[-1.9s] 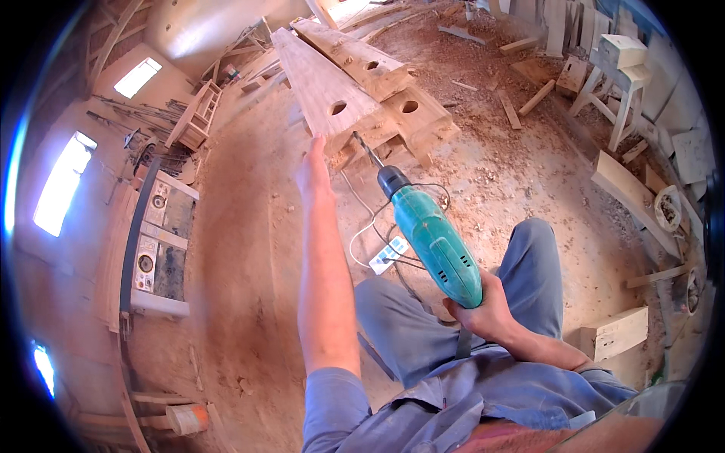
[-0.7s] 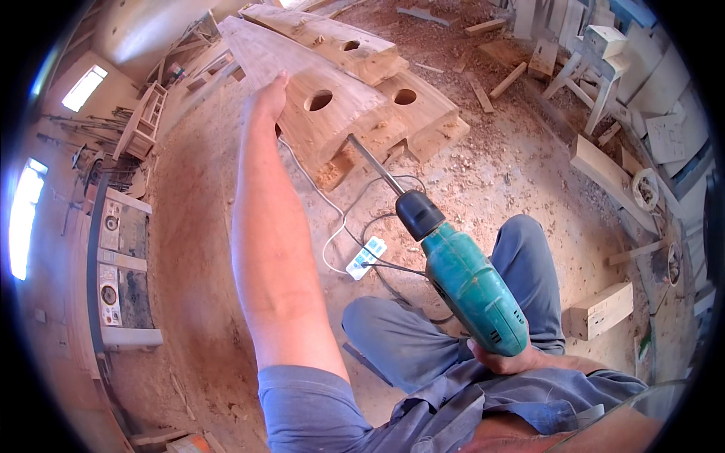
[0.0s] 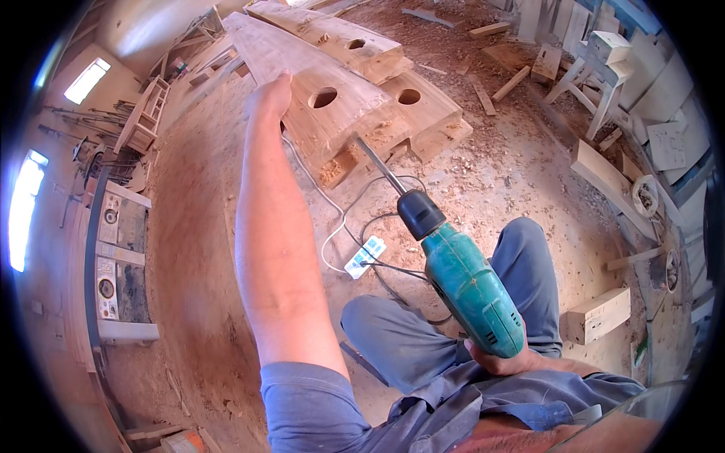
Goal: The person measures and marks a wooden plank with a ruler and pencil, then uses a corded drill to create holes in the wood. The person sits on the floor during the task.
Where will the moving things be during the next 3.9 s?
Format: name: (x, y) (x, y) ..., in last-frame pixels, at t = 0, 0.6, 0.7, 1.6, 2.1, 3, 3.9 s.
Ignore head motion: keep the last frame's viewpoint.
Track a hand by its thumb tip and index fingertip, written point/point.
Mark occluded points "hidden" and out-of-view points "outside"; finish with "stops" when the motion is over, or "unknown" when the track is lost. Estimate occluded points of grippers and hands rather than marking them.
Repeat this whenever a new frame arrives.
left hand: (285, 70)/(277, 87) (283, 70)/(275, 88) (284, 70)/(275, 87) (373, 269)/(344, 232) (450, 253)/(483, 240) (451, 248)/(483, 243) (450, 247)/(478, 238)

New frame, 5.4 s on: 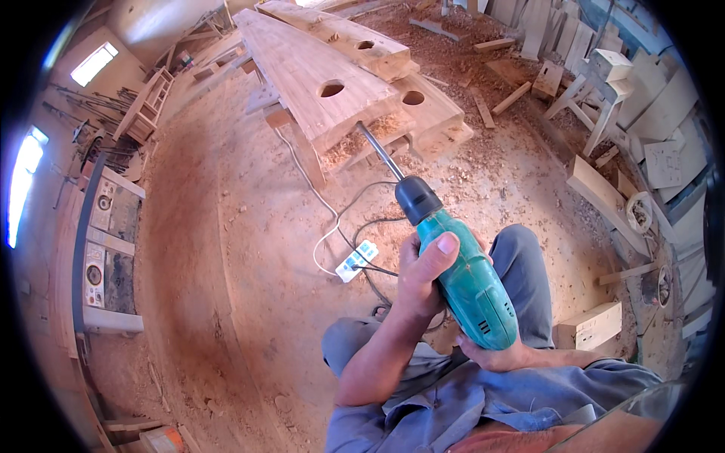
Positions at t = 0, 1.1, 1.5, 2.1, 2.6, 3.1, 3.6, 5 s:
left hand: (447, 237)/(475, 240) (447, 236)/(471, 228) (445, 233)/(475, 234) (445, 232)/(471, 231) (443, 230)/(473, 235) (440, 229)/(466, 226) (439, 224)/(467, 219) (433, 224)/(464, 211)

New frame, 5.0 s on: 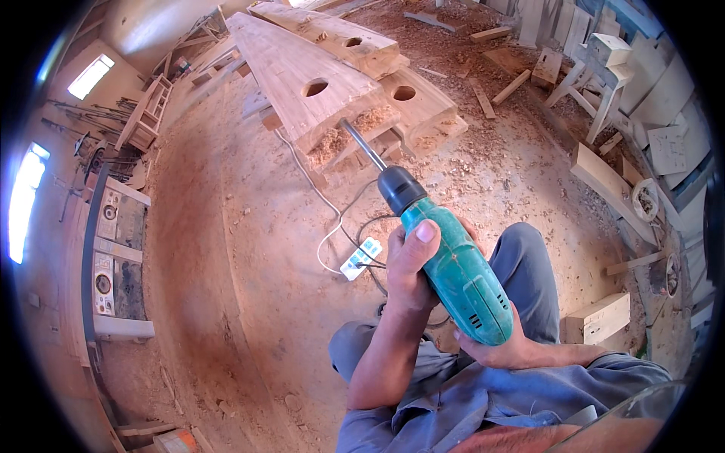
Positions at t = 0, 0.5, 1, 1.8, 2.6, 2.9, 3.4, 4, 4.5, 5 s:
left hand: (422, 226)/(457, 209) (422, 226)/(454, 209) (421, 224)/(453, 209) (422, 223)/(452, 207) (420, 221)/(452, 205) (420, 222)/(452, 206) (417, 220)/(451, 205) (418, 219)/(451, 205) (420, 218)/(453, 208) (418, 211)/(451, 203)

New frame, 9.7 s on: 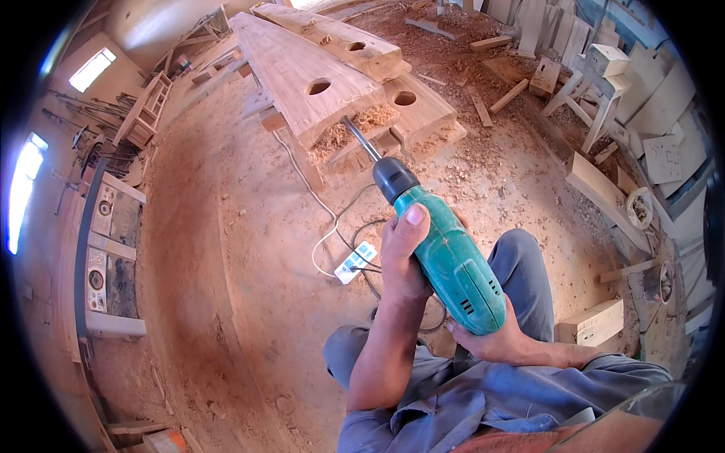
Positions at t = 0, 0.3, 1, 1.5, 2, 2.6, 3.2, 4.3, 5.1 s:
left hand: (410, 208)/(445, 201) (408, 207)/(443, 200) (409, 207)/(443, 200) (408, 204)/(442, 197) (406, 203)/(442, 197) (409, 201)/(444, 199) (403, 201)/(439, 196) (403, 198)/(439, 195) (401, 195)/(438, 193)

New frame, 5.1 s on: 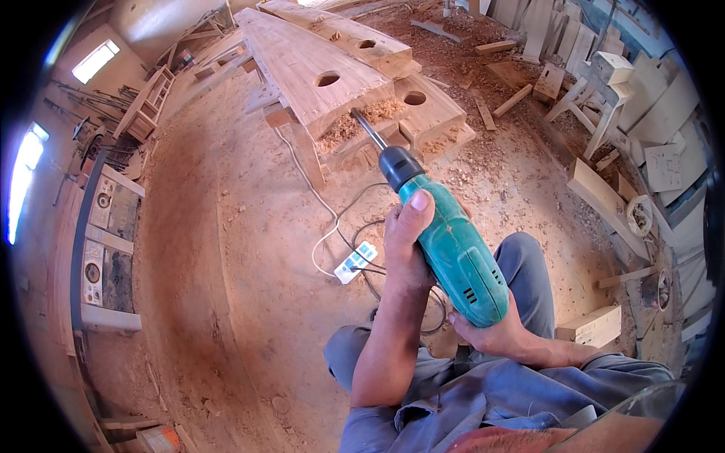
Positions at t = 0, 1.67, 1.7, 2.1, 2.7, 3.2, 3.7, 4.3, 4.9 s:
teal corded electric drill: (446, 240) (447, 235) (447, 235) (444, 232) (443, 230) stops
left hand: (413, 194)/(448, 194) (410, 189)/(443, 187) (410, 188)/(443, 186) (409, 185)/(441, 185) (407, 182)/(442, 185) (406, 182)/(439, 184) (404, 180)/(440, 180) stops
right hand: (452, 317)/(453, 305) (453, 313)/(453, 301) (454, 312)/(454, 300) (451, 310)/(451, 301) (450, 309)/(450, 298) (450, 306)/(452, 299) (453, 306)/(452, 295) (450, 304)/(451, 294) (449, 301)/(449, 291)

